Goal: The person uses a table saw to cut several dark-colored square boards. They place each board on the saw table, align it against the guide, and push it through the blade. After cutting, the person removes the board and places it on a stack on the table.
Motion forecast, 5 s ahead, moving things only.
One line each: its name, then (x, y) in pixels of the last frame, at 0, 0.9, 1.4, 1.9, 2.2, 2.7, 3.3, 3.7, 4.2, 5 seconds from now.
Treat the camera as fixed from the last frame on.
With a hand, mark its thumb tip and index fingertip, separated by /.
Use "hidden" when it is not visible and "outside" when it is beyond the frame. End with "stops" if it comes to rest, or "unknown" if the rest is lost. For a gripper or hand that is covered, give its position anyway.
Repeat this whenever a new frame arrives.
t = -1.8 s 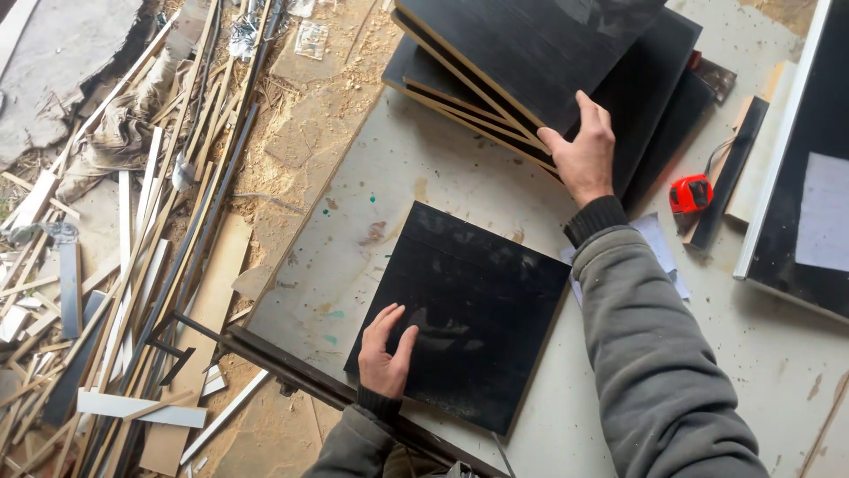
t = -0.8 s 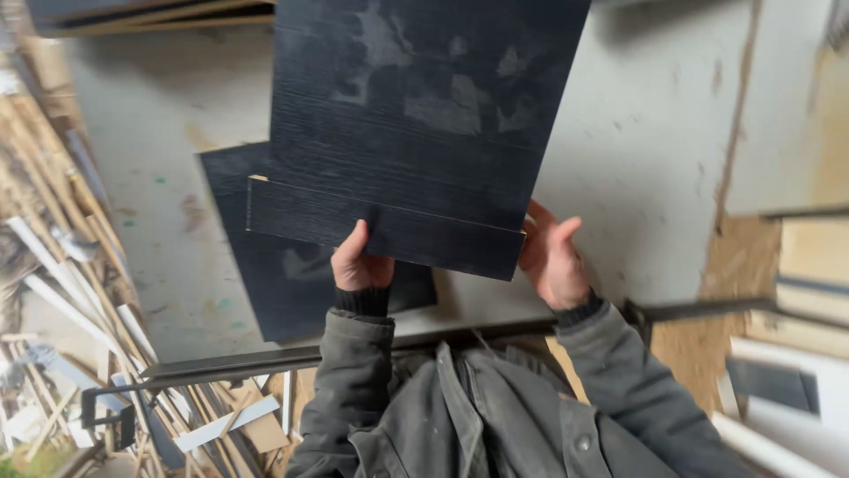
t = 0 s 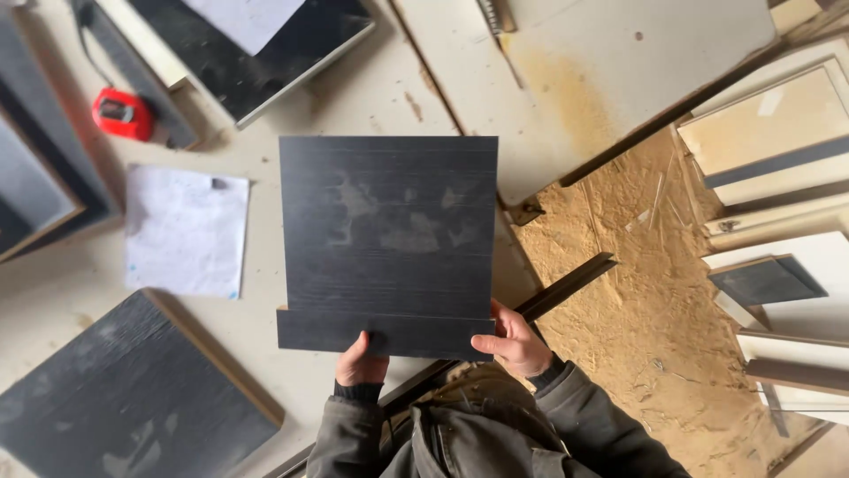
black notched square board: (389, 246) (484, 158) (465, 156) (479, 166) (487, 170) (472, 171) (465, 176) (466, 178) (472, 172) (462, 167)
white sliding saw table with metal guide: (199, 226) (199, 226) (199, 226) (199, 226) (199, 226) (199, 226) (199, 226) (199, 226) (192, 184) (169, 193)
small metal flip stop with knob: hidden (488, 334) (463, 311) (459, 340) stops
left hand: (362, 334)/(367, 319) (428, 304)/(432, 317) (477, 301)/(462, 317) (491, 383)/(483, 374) (442, 292)/(423, 277) (429, 267)/(407, 249) (426, 270)/(404, 254) (429, 262)/(390, 242) (403, 228)/(364, 209) (395, 226)/(365, 206)
right hand: (475, 340)/(460, 294) (600, 166)/(592, 175) (559, 143)/(581, 167) (577, 159)/(585, 178) (594, 159)/(587, 170) (538, 179)/(532, 164) (575, 178)/(574, 176) (631, 196)/(626, 197) (485, 231)/(487, 202) (476, 224)/(480, 196)

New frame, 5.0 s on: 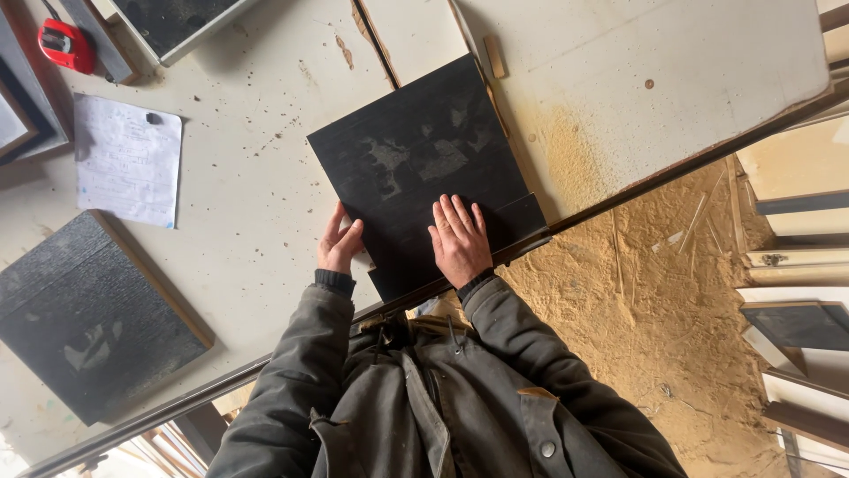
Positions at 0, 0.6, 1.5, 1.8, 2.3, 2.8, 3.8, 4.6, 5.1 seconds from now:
white sliding saw table with metal guide: (159, 173) (151, 175) (154, 162) (146, 164) (167, 166) (174, 171) (178, 174) (163, 175) (173, 179)
left hand: (356, 223)/(337, 201) (355, 223)/(337, 201) (359, 229)/(339, 199) (358, 226)/(337, 197) (359, 226)/(337, 198) (363, 225)/(336, 194) (364, 222)/(336, 192) (362, 217)/(333, 187) (364, 214)/(337, 183)
right hand: (429, 230)/(435, 204) (428, 227)/(436, 201) (429, 223)/(435, 199) (429, 221)/(435, 197) (430, 218)/(435, 195) (431, 214)/(435, 192) (430, 212)/(436, 191) stops

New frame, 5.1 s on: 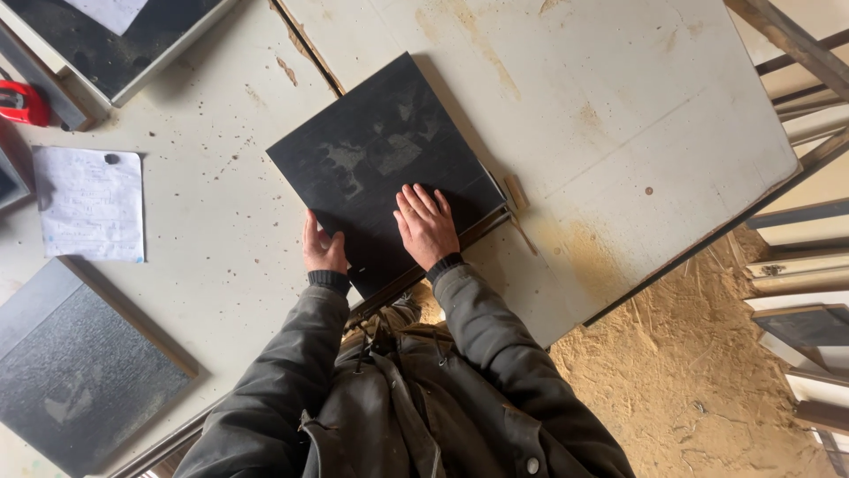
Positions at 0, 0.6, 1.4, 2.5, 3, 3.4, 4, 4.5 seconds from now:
black notched square board: (385, 174) (380, 167) (379, 165) (391, 185) (410, 204) (384, 182) (368, 190) (387, 181)
white sliding saw table with metal guide: (133, 212) (136, 217) (115, 209) (97, 225) (91, 236) stops
left hand: (337, 234)/(306, 208) (357, 262)/(344, 250) (356, 264)/(343, 253) (364, 273)/(354, 264) (353, 264)/(337, 253) (372, 202)/(311, 112) (300, 218)/(310, 218) (333, 227)/(333, 247)
right hand: (395, 212)/(398, 193) (384, 211)/(389, 186) (380, 220)/(381, 195) (472, 199)/(483, 186) (499, 232)/(503, 226) (475, 189)/(490, 173) (503, 190)/(516, 176) (487, 172)/(494, 181)

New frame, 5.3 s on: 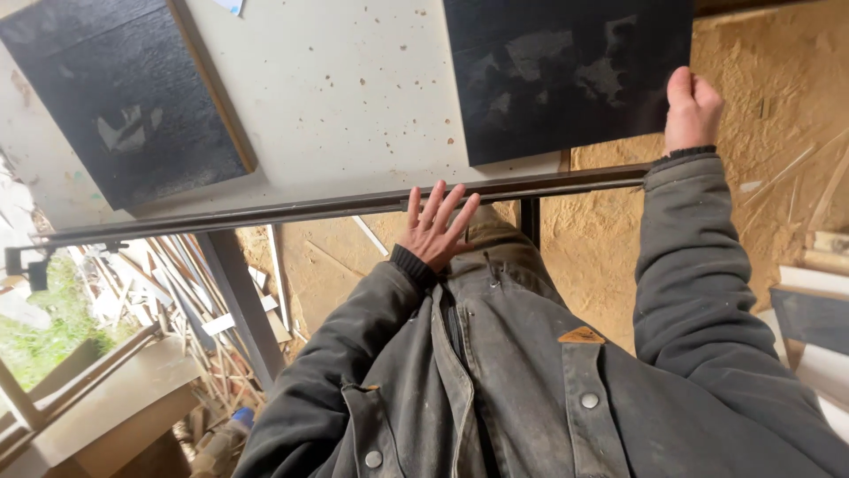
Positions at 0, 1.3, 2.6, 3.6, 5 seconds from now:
black notched square board: (570, 53) (562, 60) (554, 68) (553, 50) (545, 55)
white sliding saw table with metal guide: (279, 73) (279, 73) (279, 73) outside outside
left hand: (475, 253)/(478, 199) (455, 136)/(449, 114) (435, 99)/(427, 74) (503, 196)/(520, 144) (492, 209)/(512, 145)
right hand: (681, 70)/(668, 91) (645, 113)/(669, 86) (516, 211)/(529, 146) (531, 192)/(529, 148) (524, 204)/(530, 146)

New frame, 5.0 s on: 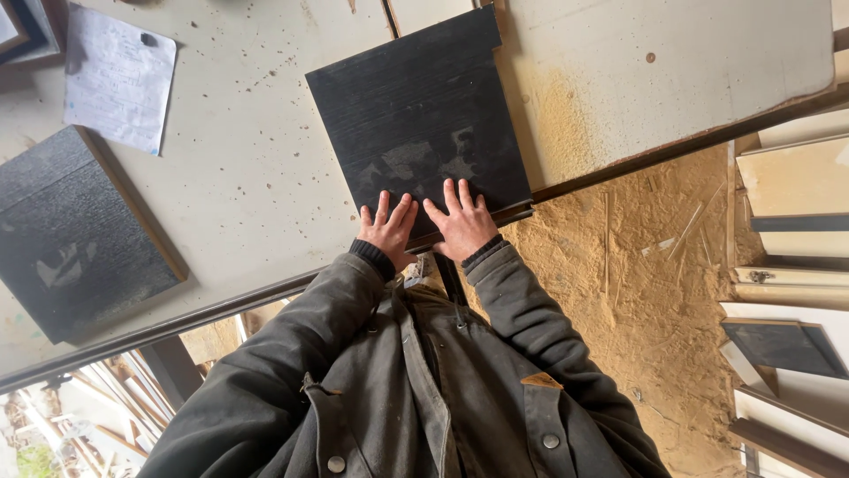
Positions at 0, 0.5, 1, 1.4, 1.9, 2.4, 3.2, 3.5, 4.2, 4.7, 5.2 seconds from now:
black notched square board: (418, 126) (417, 127) (416, 133) (419, 131) (414, 123) (420, 125) (420, 128) (415, 122) (407, 111) (420, 147) (468, 157)
white sliding saw table with metal guide: (166, 113) (168, 126) (172, 138) (176, 145) (193, 159) (210, 177) (232, 191) (220, 189) (188, 156) (163, 134) (221, 144)
left hand: (414, 262)/(414, 202) (410, 262)/(413, 202) (413, 262)/(413, 202) (414, 260)/(413, 200) (413, 250)/(413, 193) (419, 237)/(414, 180) (416, 214)/(405, 158) (415, 212)/(400, 156) (422, 244)/(406, 189) (400, 236)/(361, 199) (397, 227)/(383, 220)
right hand: (436, 250)/(426, 198) (436, 249)/(425, 199) (434, 249)/(423, 199) (435, 247)/(424, 197) (433, 240)/(423, 193) (434, 230)/(425, 182) (425, 214)/(415, 160) (426, 215)/(412, 164) (425, 247)/(418, 196) (509, 194)/(526, 186) (539, 225)/(534, 206)

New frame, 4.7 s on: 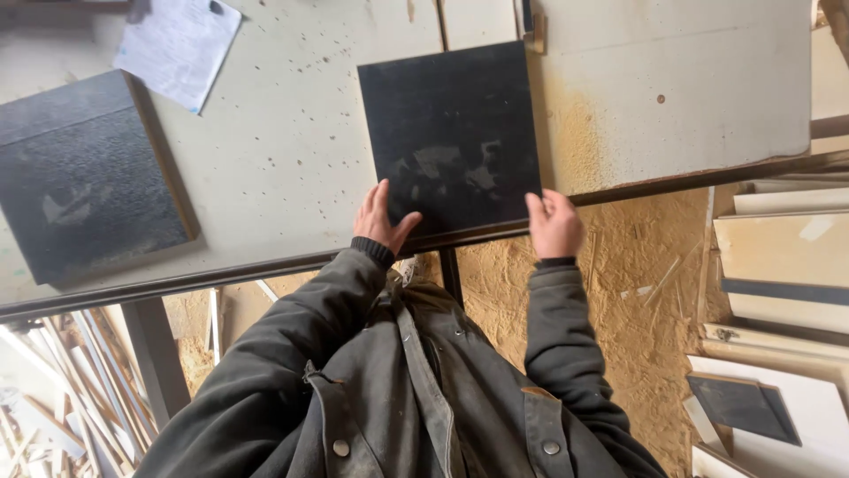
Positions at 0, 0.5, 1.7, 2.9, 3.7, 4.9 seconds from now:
black notched square board: (451, 143) (496, 159) (112, 223) (101, 240) stops
second black notched board: hidden hidden (107, 36) (107, 36) outside (235, 273)
white sliding saw table with metal guide: (199, 86) (221, 110) stops
left hand: (422, 219)/(391, 178) (416, 213)/(400, 208) outside outside outside (206, 353)/(233, 329)
right hand: (533, 195)/(548, 193) (559, 226)/(556, 209) (146, 276)/(175, 264) outside outside outside/(303, 374)

